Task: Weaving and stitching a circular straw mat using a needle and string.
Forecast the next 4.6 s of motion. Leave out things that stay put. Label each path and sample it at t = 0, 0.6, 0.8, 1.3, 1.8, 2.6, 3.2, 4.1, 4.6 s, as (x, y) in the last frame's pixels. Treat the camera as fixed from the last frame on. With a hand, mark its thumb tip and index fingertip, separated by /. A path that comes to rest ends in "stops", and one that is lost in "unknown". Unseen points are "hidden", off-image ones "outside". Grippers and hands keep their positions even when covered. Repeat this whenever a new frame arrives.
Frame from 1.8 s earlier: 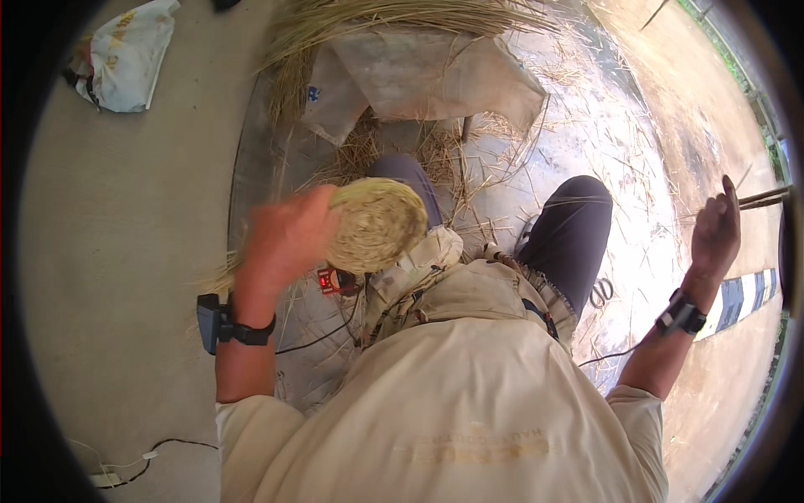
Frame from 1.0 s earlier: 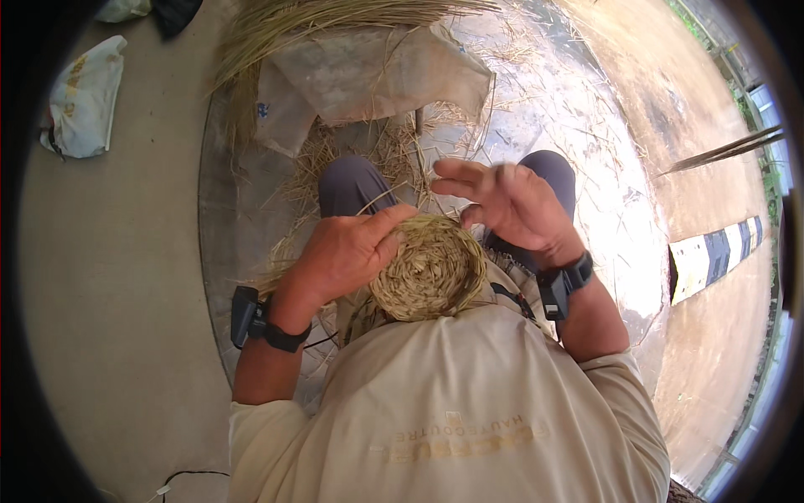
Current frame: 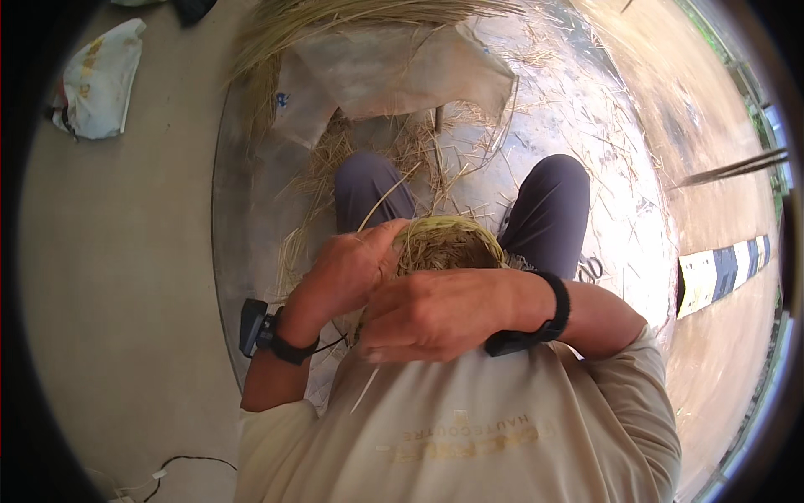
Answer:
round woven straw mat: (446, 250) (425, 255) (386, 225) (411, 231) (418, 227) (416, 247) (440, 252) (429, 269) (438, 271)
long metal needle with string: (364, 391) (643, 217) (678, 179) (409, 233) (408, 236) (376, 182) (400, 193) (425, 207) (505, 112)
left hand: (394, 250)/(401, 218) (386, 238)/(379, 227) (345, 216)/(339, 206) (370, 221)/(365, 210) (377, 222)/(374, 212) (388, 234)/(388, 210) (398, 242)/(403, 218) (383, 245)/(395, 215) (405, 243)/(426, 215)
right hand: (386, 359)/(382, 349) (579, 197)/(551, 205) (665, 193)/(647, 177) (436, 261)/(432, 246) (429, 256)/(426, 248) (435, 223)/(436, 223) (438, 147)/(409, 139) (445, 219)/(436, 220) (512, 127)/(484, 138)

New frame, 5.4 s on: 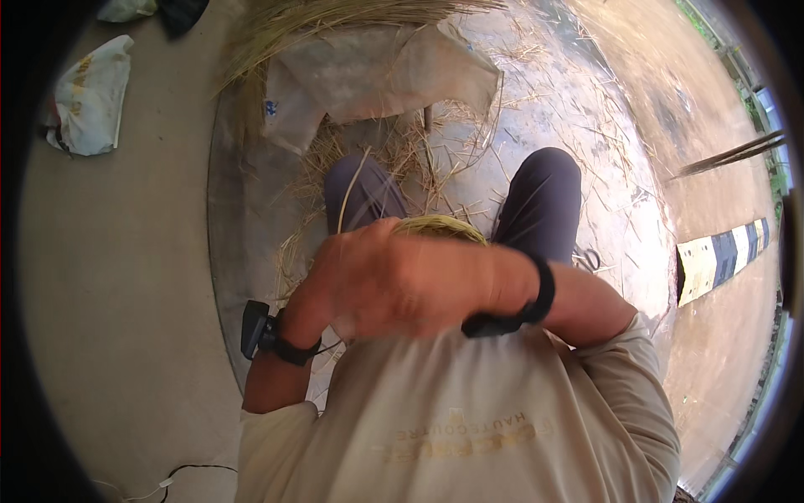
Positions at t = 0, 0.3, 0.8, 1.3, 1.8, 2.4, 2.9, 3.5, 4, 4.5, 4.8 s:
round woven straw mat: (437, 231) (431, 246) (378, 213) (409, 223) (435, 203) (428, 251) (441, 258) (356, 245) (312, 240) (428, 259) (437, 261)
long metal needle with string: (408, 285) (374, 349) (644, 150) (409, 229) hidden hidden (412, 145) hidden hidden (433, 201) (431, 199)
left hand: (392, 249)/(396, 226) (389, 240)/(392, 224) (337, 203)/(332, 203) (370, 211)/(364, 202) (394, 223)/(387, 212) (408, 241)/(408, 217) (415, 248)/(411, 236) (312, 236)/(312, 225) (279, 235)/(278, 220) (388, 234)/(404, 200) (401, 229)/(421, 201)
right hand: (359, 329)/(354, 319) (395, 342)/(378, 337) (647, 173)/(638, 156) (429, 250)/(424, 241) (410, 229)/(416, 226) (432, 200)/(444, 200) (427, 179)/(426, 169) (627, 173)/(611, 166) (655, 190)/(644, 181) (455, 215)/(446, 211) (496, 205)/(480, 216)

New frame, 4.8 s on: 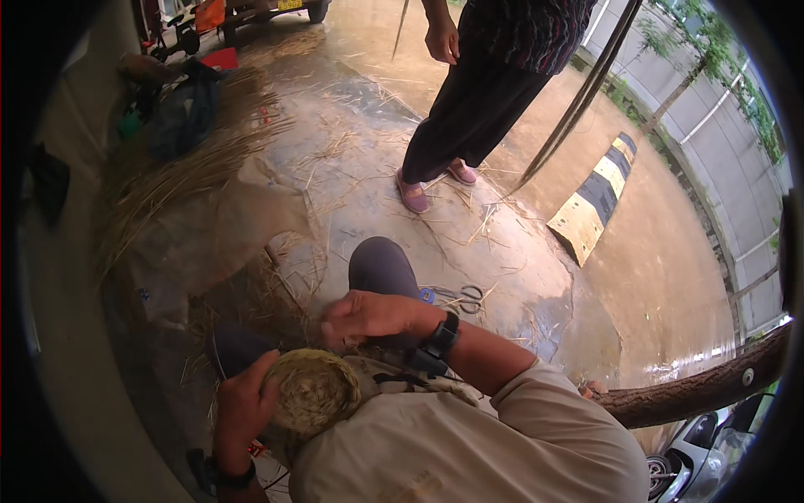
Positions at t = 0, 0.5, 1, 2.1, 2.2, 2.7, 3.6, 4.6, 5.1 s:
round woven straw mat: (312, 391) (312, 395) (319, 386) (280, 367) (280, 366) (286, 355) (308, 372) (249, 410) (290, 400)
long metal needle with string: (282, 346) (277, 346) hidden (299, 369) (287, 378) (274, 357) (251, 312) (486, 134) (291, 342)
left hand: (271, 380)/(273, 352) (276, 395)/(271, 368) (280, 385)/(274, 364) (245, 370)/(241, 365) (248, 371)/(242, 364) (265, 372)/(257, 369) (285, 379)/(278, 358) (217, 410)/(206, 394) (254, 389)/(248, 363)
right hand: (326, 328)/(324, 340) (301, 365)/(308, 354) (286, 261)/(275, 278) (332, 362)/(325, 360) (304, 384)/(300, 377) (292, 379)/(292, 373) (262, 333)/(272, 330) (474, 161)/(463, 152) (310, 356)/(314, 360)

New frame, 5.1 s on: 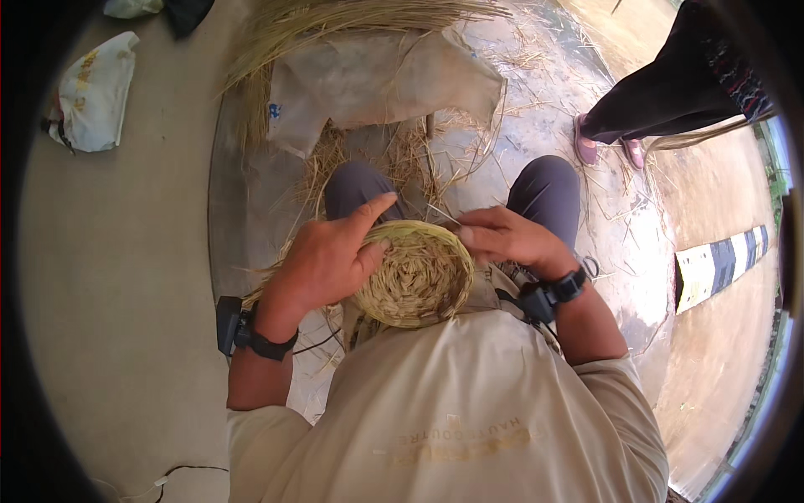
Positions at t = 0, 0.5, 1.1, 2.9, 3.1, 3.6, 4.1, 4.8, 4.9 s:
round woven straw mat: (415, 273) (420, 276) (428, 276) (417, 231) (423, 219) (435, 223) (452, 246) (361, 244) (383, 245)
long metal needle with string: (442, 214) (494, 115) hidden (409, 252) (412, 236) (418, 197) (425, 156) (716, 133) (684, 146)
left hand: (380, 244)/(389, 212) (392, 250)/(407, 222) (384, 252)/(389, 229) (379, 226)/(373, 211) (391, 230)/(382, 216) (396, 235)/(391, 210) (420, 258)/(426, 238) (321, 233)/(320, 211) (344, 234)/(344, 214)
right hand: (459, 238)/(453, 243) (493, 138)/(468, 152) (486, 185)/(477, 204) (428, 264)/(425, 257) (416, 249)/(415, 249) (421, 254)/(419, 251) (440, 161)/(444, 175) (689, 149)/(683, 128) (654, 152)/(647, 134)

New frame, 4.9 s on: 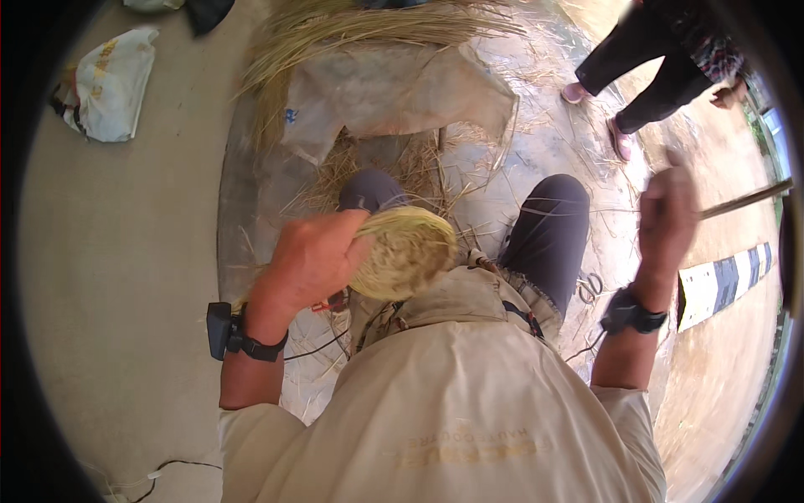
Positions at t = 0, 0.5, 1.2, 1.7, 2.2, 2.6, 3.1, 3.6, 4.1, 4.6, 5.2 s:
round woven straw mat: (401, 253) (451, 280) (451, 288) (461, 287) (453, 269) (414, 240) (370, 203) (430, 236) (441, 226) (452, 231) (476, 261)
long metal needle with string: (691, 167) (498, 237) (460, 230) hidden hidden hidden hidden (420, 253) (408, 221) (395, 188) (467, 133)
left hand: (364, 240)/(365, 220) (423, 248)/(440, 216) (410, 267)/(425, 234) (424, 264)/(429, 237) (418, 260)/(417, 237) (374, 229)/(369, 227) (326, 202)/(322, 202) (392, 231)/(386, 218) (403, 235)/(396, 223) (413, 241)/(409, 219) (435, 259)/(444, 234)
right hand: (662, 173)/(656, 155) (508, 259)/(503, 258) (475, 256)/(483, 246) (549, 139)/(523, 138) (415, 367)/(399, 357) (602, 224)/(578, 207) (634, 242)/(617, 231) (438, 272)/(437, 267) (425, 259)/(429, 255) (433, 259)/(440, 262) (453, 162)/(462, 170)

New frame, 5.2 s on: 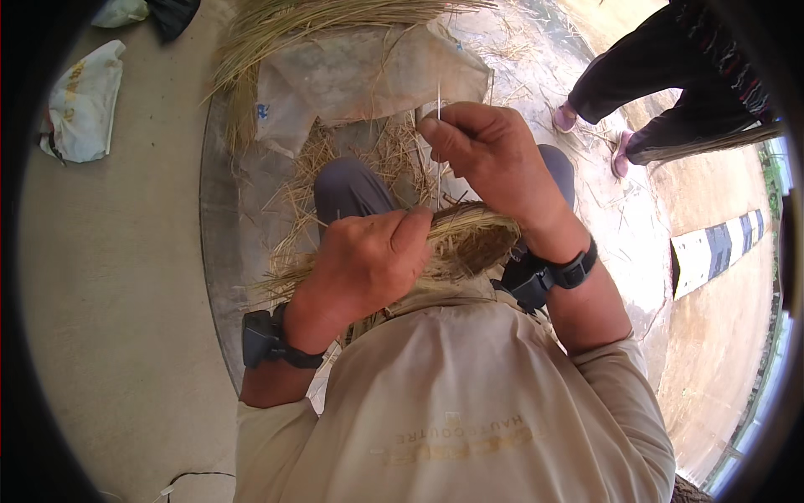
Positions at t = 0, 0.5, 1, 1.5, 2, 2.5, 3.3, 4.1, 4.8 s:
round woven straw mat: (460, 244) (375, 232) (425, 268) (429, 265) (428, 271) (427, 276) (385, 234) (405, 233) (402, 214)
long metal needle with string: (438, 111) (421, 138) (404, 165) (544, 161) (459, 210) hidden hidden (397, 241) (345, 186)
left hand: (416, 245)/(423, 219) (338, 225)/(332, 207) (388, 240)/(388, 218) (398, 233)/(412, 203) (383, 256)/(388, 223) (391, 257)/(399, 230) (343, 221)/(340, 221) (366, 223)/(361, 211) (364, 214)/(356, 201)
right hand: (425, 143)/(436, 150) (635, 125)/(602, 98) (446, 181)/(417, 170) (512, 156)/(480, 176) (452, 221)/(474, 235) (401, 236)/(383, 224) (601, 182)/(584, 170) (419, 262)/(417, 254) (412, 254)/(413, 258)

